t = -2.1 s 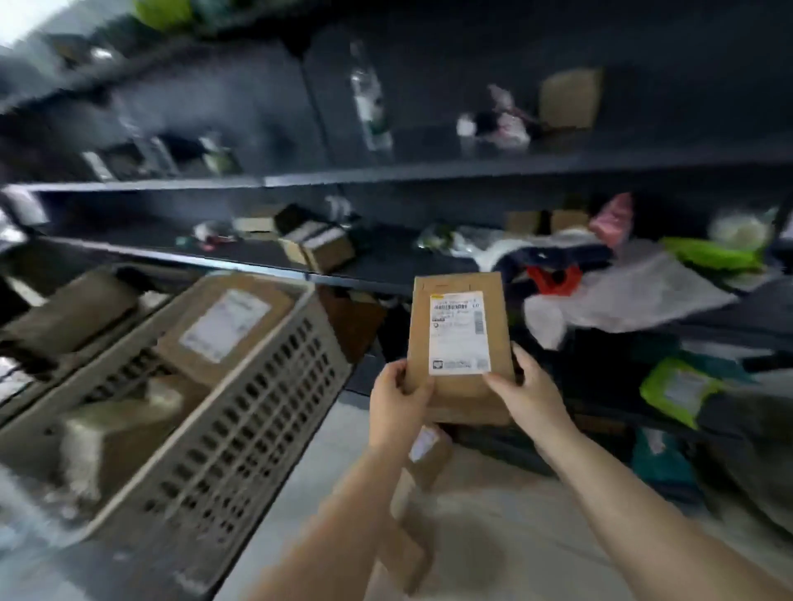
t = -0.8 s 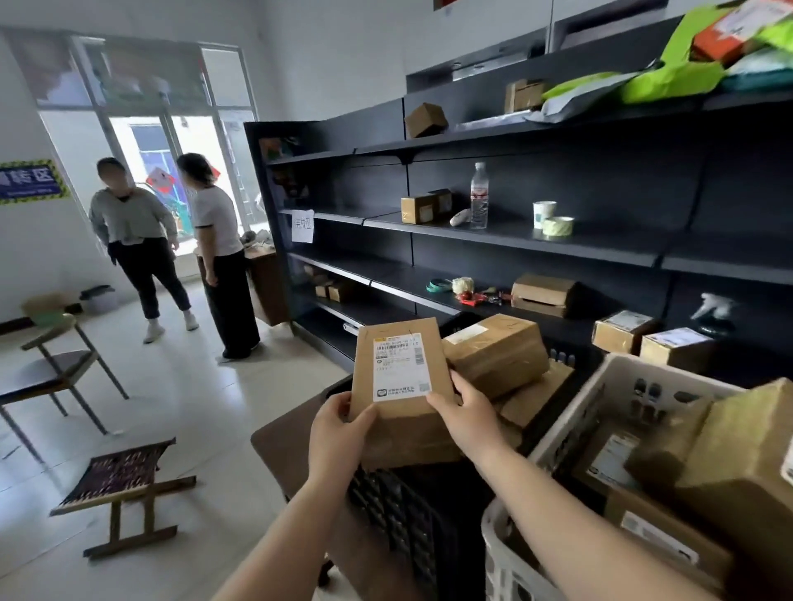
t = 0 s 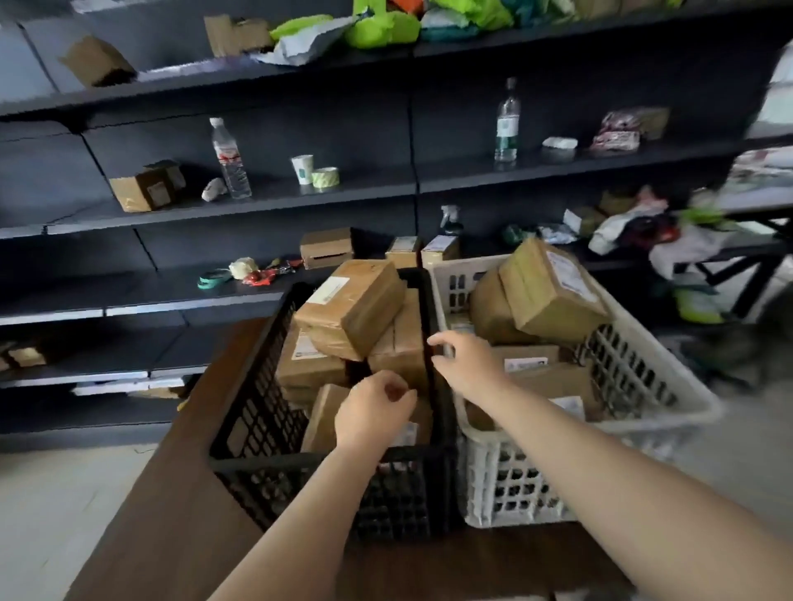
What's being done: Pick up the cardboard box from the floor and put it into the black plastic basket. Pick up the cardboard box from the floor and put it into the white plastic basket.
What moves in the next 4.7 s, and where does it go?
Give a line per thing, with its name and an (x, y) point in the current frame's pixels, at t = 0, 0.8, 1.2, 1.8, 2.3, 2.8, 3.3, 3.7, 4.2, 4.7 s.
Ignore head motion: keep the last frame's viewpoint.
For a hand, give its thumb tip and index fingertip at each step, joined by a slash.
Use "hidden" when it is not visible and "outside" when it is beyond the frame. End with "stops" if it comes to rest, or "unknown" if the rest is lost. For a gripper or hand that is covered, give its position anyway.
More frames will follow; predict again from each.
cardboard box with yellow-cornered shipping label: (528, 429) (528, 429) (528, 429) (526, 430) (541, 430) (568, 433) (572, 425) (563, 419) (625, 341) (665, 308)
left hand: (414, 386)/(410, 391) (775, 398)/(760, 387) (657, 385)/(649, 381) (536, 432)/(519, 428) (572, 447)/(561, 445) (594, 445)/(582, 438) (596, 440)/(578, 431) (594, 427)/(575, 420) (705, 317)/(663, 327) outside/(770, 295)
right hand: (432, 351)/(423, 337) outside (684, 370)/(670, 362) (557, 425)/(559, 426) (569, 436)/(565, 426) (596, 430)/(591, 424) (603, 426)/(598, 416) (597, 414)/(592, 402) (681, 314)/(662, 311) (790, 271)/(740, 270)

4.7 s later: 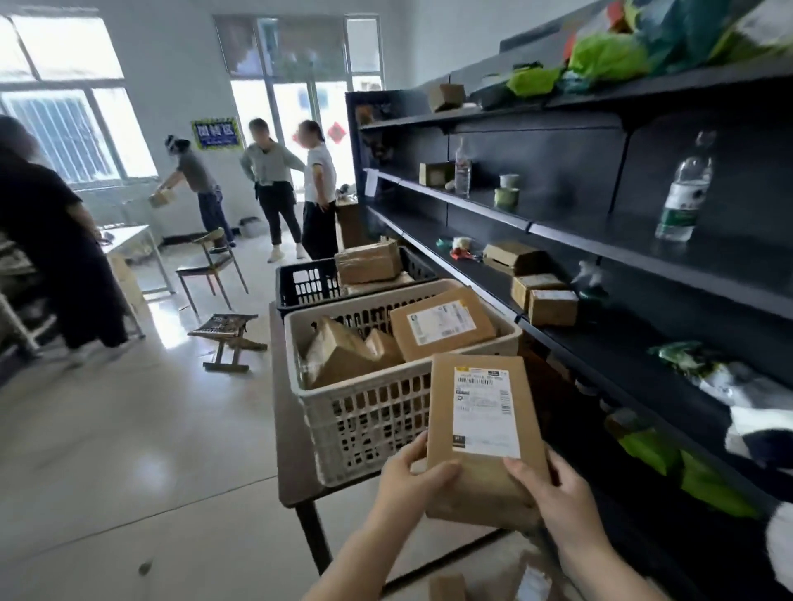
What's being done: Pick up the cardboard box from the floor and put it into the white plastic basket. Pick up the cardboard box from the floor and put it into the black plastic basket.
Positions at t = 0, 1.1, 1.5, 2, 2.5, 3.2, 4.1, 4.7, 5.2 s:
cardboard box with yellow-cornered shipping label: (483, 427) (338, 285) (362, 320) stops
cardboard box marked 1-B with torn label: (447, 589) (447, 589) (447, 589) (447, 589) (447, 589) outside outside outside outside
cardboard box marked 1-5 with shipping label: (530, 582) (530, 582) (530, 582) (530, 582) (530, 582) (530, 582) (530, 582) (524, 597) outside
left hand: (456, 464)/(433, 428) (299, 282)/(297, 278) (323, 311)/(327, 296) (427, 364)/(434, 354) (463, 506)/(463, 495) outside outside outside/(449, 595) outside/(453, 596)
right hand: (502, 460)/(516, 438) (336, 281)/(354, 280) (358, 309)/(383, 311) (433, 362)/(444, 349) (518, 515)/(521, 502) outside outside outside/(507, 597) outside

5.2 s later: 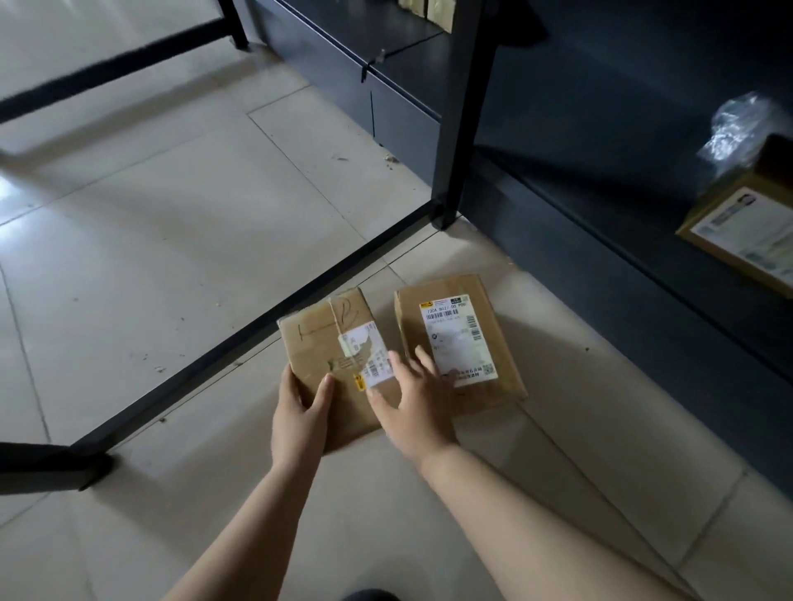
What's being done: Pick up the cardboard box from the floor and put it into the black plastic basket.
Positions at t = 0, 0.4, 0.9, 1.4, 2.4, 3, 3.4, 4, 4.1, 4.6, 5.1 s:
cardboard box marked 1-B with torn label: (341, 366) (459, 321) (460, 295) hidden hidden hidden hidden hidden hidden hidden hidden
cardboard box marked 1-5 with shipping label: (458, 344) (458, 344) (473, 399) hidden hidden hidden hidden hidden hidden hidden hidden
left hand: (329, 375)/(309, 356) (401, 326)/(393, 302) (409, 326)/(411, 350) unknown
right hand: (370, 382)/(386, 347) (528, 301)/(510, 292) (526, 306)/(499, 328) unknown

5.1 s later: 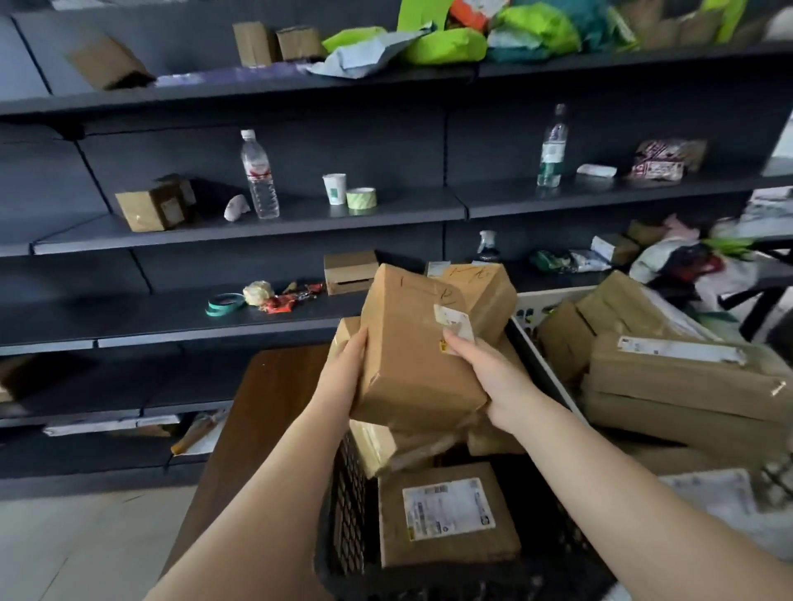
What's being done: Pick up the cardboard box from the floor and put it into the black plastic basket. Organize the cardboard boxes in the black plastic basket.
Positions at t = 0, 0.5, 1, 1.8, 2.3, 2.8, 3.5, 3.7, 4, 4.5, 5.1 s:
cardboard box with white shipping label: (446, 514) (446, 514) (446, 514) (446, 514) (444, 520) (448, 524) (410, 514) (405, 518) stops
cardboard box marked 1-B with torn label: (415, 349) (406, 310) (413, 310) (402, 306) (402, 306) (402, 306) (402, 306) (402, 306) (403, 306) (479, 348) (533, 489)
left hand: (369, 320)/(368, 341) (373, 272)/(379, 293) (371, 306)/(367, 314) (386, 424)/(390, 426) (452, 549)/(432, 518) (418, 509)/(397, 503) (414, 503)/(398, 489) (360, 409)/(349, 399) (350, 291)/(347, 303) (446, 325)/(416, 305) (492, 433)/(467, 436)
right hand: (436, 331)/(433, 333) (421, 273)/(438, 278) (433, 278)/(446, 268) (447, 421)/(449, 426) (460, 557)/(430, 468) (449, 546)/(474, 473) (432, 487)/(426, 468) (468, 389)/(461, 388) (433, 273)/(436, 278) (494, 325)/(506, 292) (505, 426)/(534, 439)

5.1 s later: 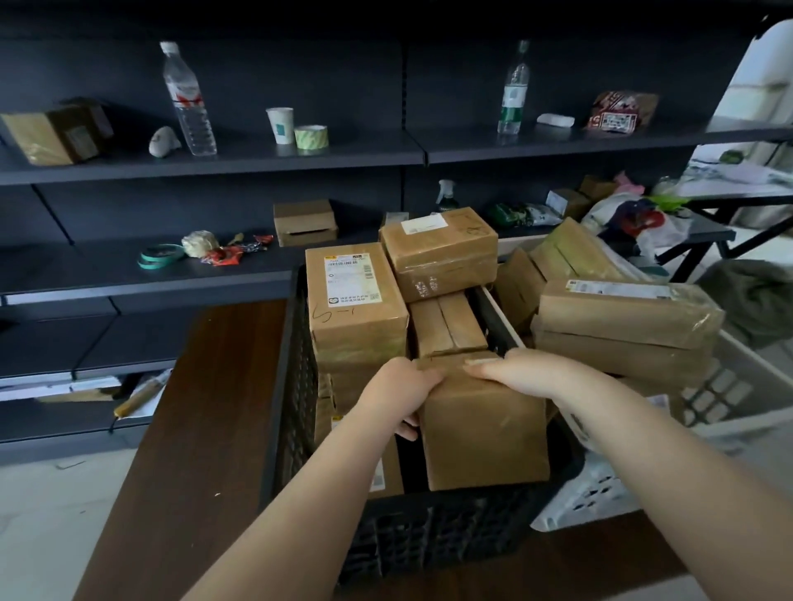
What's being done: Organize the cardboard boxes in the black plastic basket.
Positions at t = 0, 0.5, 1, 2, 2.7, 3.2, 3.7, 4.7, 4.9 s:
cardboard box marked 1-B with torn label: (481, 419) (456, 438) (450, 432) stops
cardboard box marked 1-5 with shipping label: (354, 301) (354, 301) (354, 301) (362, 260) (413, 396) (387, 420) (349, 415) stops
cardboard box marked 1-A with small label: (439, 252) (439, 252) (439, 252) (439, 252) (439, 252) (439, 252) (439, 252) (347, 279) (351, 284)
left hand: (443, 370)/(419, 376) (433, 446)/(425, 437) (373, 318)/(371, 304) (325, 270)/(313, 288) (374, 370)/(362, 397) (354, 391)/(337, 419) (347, 438)/(328, 398) (333, 287)/(307, 275) (346, 272)/(334, 249)
right hand: (456, 363)/(484, 375) (456, 438)/(481, 412) (412, 302)/(410, 295) (399, 260)/(395, 270) (442, 355)/(445, 387) (408, 389)/(419, 413) (366, 422)/(376, 417) (360, 284)/(384, 265) (388, 277)/(399, 261)

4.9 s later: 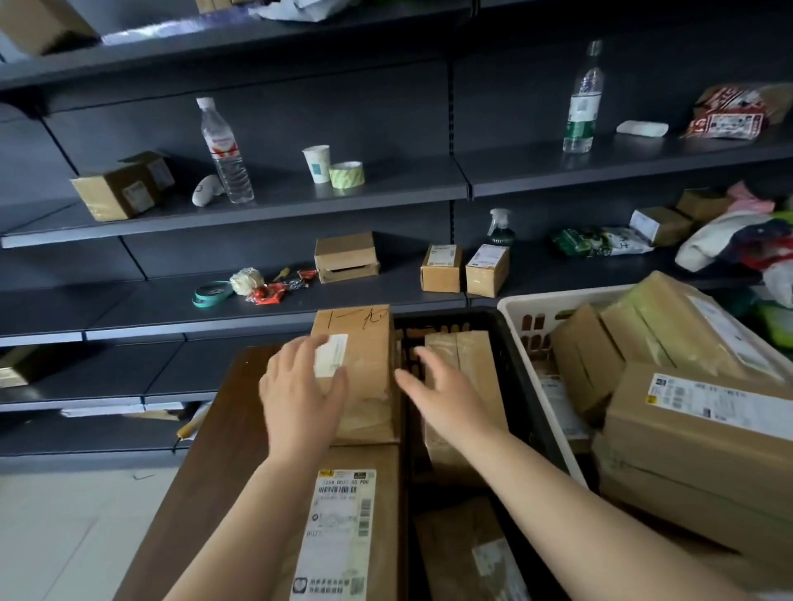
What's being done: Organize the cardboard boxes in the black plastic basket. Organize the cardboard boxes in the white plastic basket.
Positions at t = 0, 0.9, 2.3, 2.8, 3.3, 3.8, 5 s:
cardboard box with yellow-cornered shipping label: (700, 440) (700, 440) (700, 440) (700, 440) (700, 440) (700, 440) (730, 436)
cardboard box marked 1-A with small label: (353, 372) (342, 373) (342, 373) (383, 380) (453, 509) (448, 549) (564, 553)
taped cardboard box with shipping label: (466, 397) (463, 417) (449, 395) (452, 386) stops
left hand: (340, 366)/(327, 336) (470, 417)/(422, 395) (350, 405)/(346, 373) (352, 399)/(334, 397) (434, 544)/(396, 486) (422, 558)/(410, 529) outside/(649, 395)
right hand: (394, 370)/(416, 340) (458, 477)/(469, 408) (393, 414)/(414, 370) (393, 383)/(423, 370) (453, 579)/(497, 474) outside/(495, 488) (776, 413)/(770, 407)

